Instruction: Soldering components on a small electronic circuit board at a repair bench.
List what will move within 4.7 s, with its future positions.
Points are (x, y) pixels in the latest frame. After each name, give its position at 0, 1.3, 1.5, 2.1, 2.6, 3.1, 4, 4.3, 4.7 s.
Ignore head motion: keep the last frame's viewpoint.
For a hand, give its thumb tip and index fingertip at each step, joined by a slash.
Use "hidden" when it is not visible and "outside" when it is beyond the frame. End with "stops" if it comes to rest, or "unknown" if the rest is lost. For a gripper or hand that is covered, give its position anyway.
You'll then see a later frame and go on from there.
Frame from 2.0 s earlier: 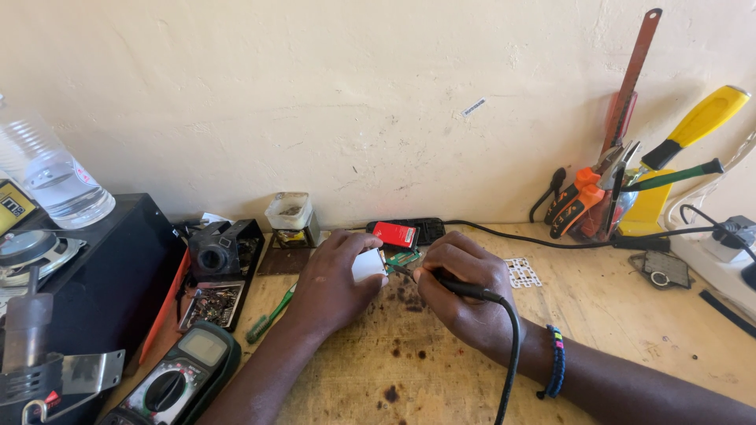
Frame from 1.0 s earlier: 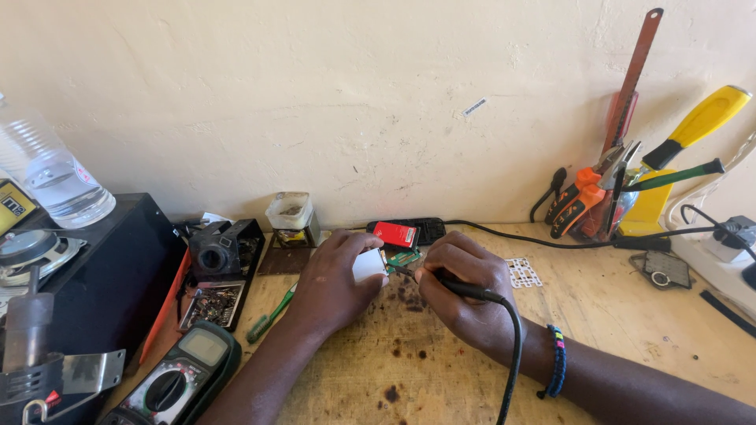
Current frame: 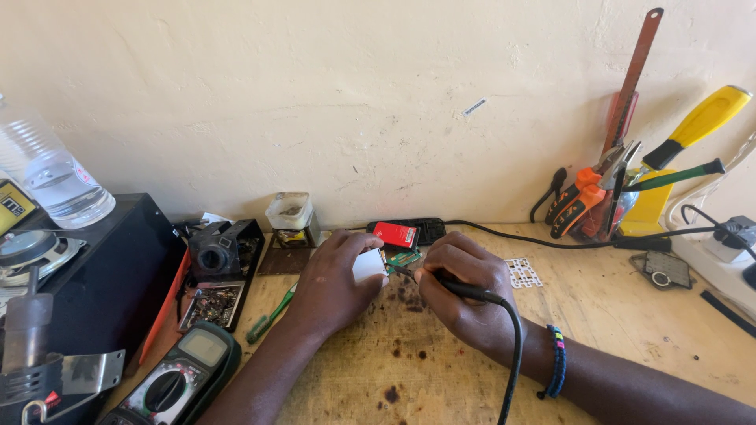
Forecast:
black soldering iron: (449, 284) (450, 285) (449, 285) (452, 283) (473, 257) (482, 236) (492, 209) (491, 211) (485, 215)
small LCD screen with white back and orange ribbon: (369, 267) (368, 267) (368, 267) (368, 267) (382, 277) (396, 276) stops
green phone circuit board: (400, 261) (400, 261) (400, 261) (401, 260) (413, 277) (421, 294) stops
left hand: (380, 278)/(380, 244) (382, 278)/(381, 243) (382, 279)/(381, 243) (382, 279)/(381, 244) (399, 288)/(392, 255) (414, 281)/(410, 250) (389, 248)/(422, 259) stops
right hand: (423, 268)/(425, 278) (425, 269)/(429, 283) (424, 268)/(426, 280) (430, 267)/(434, 281) (444, 236)/(451, 250) (455, 216)/(461, 230) (470, 200)/(469, 209) (469, 202)/(470, 211) (464, 207)/(465, 218)

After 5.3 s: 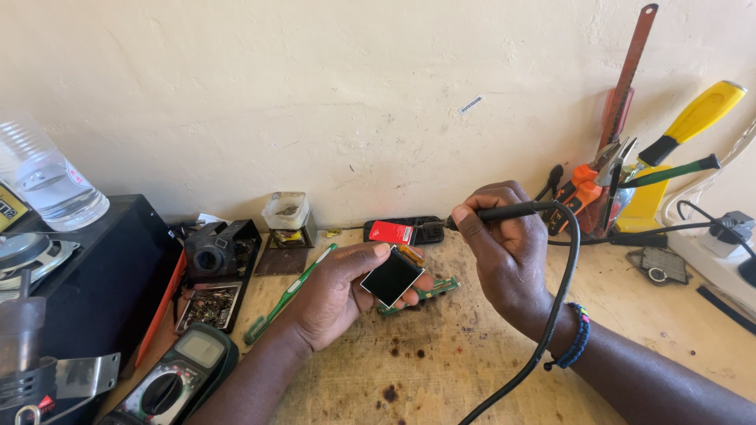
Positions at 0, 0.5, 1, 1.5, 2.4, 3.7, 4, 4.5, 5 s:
black soldering iron: (483, 215) (482, 216) (481, 217) (480, 217) (456, 235) (442, 255) stops
small LCD screen with white back and orange ribbon: (392, 276) (387, 271) (385, 276) (385, 284) (366, 279) stops
green phone circuit board: (417, 296) (415, 296) (413, 294) (416, 294) (427, 314) stops
left hand: (386, 249)/(420, 264) (387, 241)/(414, 255) (409, 259)/(420, 266) (405, 286)/(404, 265) (378, 275)/(379, 270) stops
right hand: (460, 208)/(461, 220) (459, 205)/(461, 217) (460, 205)/(462, 216) (460, 207)/(463, 216) (433, 234)/(434, 239) (419, 260)/(421, 262) (415, 267)/(418, 268) (419, 261)/(422, 264) (419, 258)/(422, 261)

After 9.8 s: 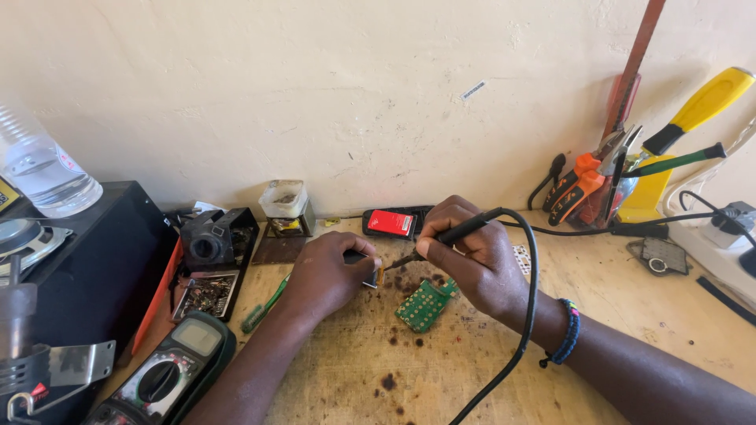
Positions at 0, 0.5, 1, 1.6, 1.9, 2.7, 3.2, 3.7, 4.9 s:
black soldering iron: (441, 240) (442, 239) (440, 241) (440, 240) (441, 239) (440, 241) (446, 241) (443, 245) (468, 223)
small LCD screen with white back and orange ribbon: (363, 268) (362, 267) (362, 268) (363, 268) (363, 268) (362, 268) (362, 268) (363, 268) (368, 247)
left hand: (378, 259)/(377, 256) (379, 259)/(377, 254) (378, 261)/(377, 257) (380, 260)/(378, 256) (379, 259)/(378, 256) (377, 259)/(378, 255) (372, 256)/(373, 251) (374, 257)/(373, 252) (384, 239)/(382, 224)
right hand: (420, 238)/(422, 245) (421, 239)/(423, 246) (419, 239)/(421, 246) (419, 239)/(421, 245) (421, 237)/(424, 245) (419, 239)/(421, 246) (422, 239)/(426, 246) (421, 244)/(424, 252) (446, 218)/(451, 226)

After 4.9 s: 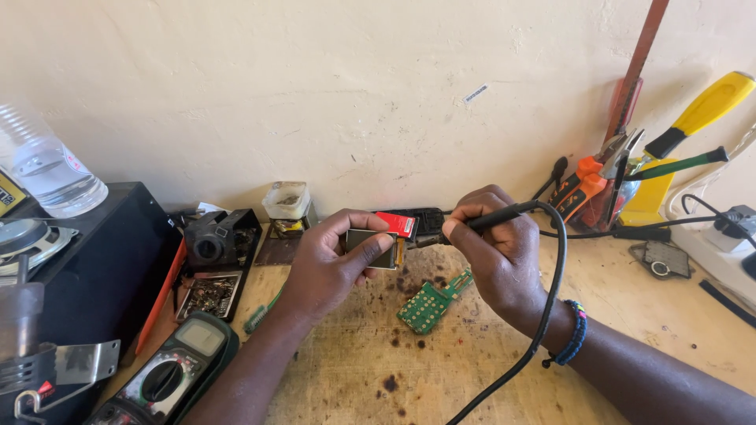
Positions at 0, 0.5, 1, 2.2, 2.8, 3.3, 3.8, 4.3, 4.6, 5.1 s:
black soldering iron: (470, 226) (467, 220) (407, 211) (473, 217) (464, 221) (454, 229) stops
small LCD screen with white back and orange ribbon: (371, 249) (321, 212) (326, 223) (371, 277) (365, 265) stops
left hand: (386, 241)/(384, 227) (329, 196)/(330, 190) (335, 213)/(336, 209) (390, 264)/(388, 259) (383, 256)/(385, 250) stops
right hand: (448, 221)/(453, 228) (442, 222)/(448, 226) (391, 216)/(391, 214) (457, 219)/(461, 218) (446, 220)/(451, 215) (435, 227)/(442, 224) stops

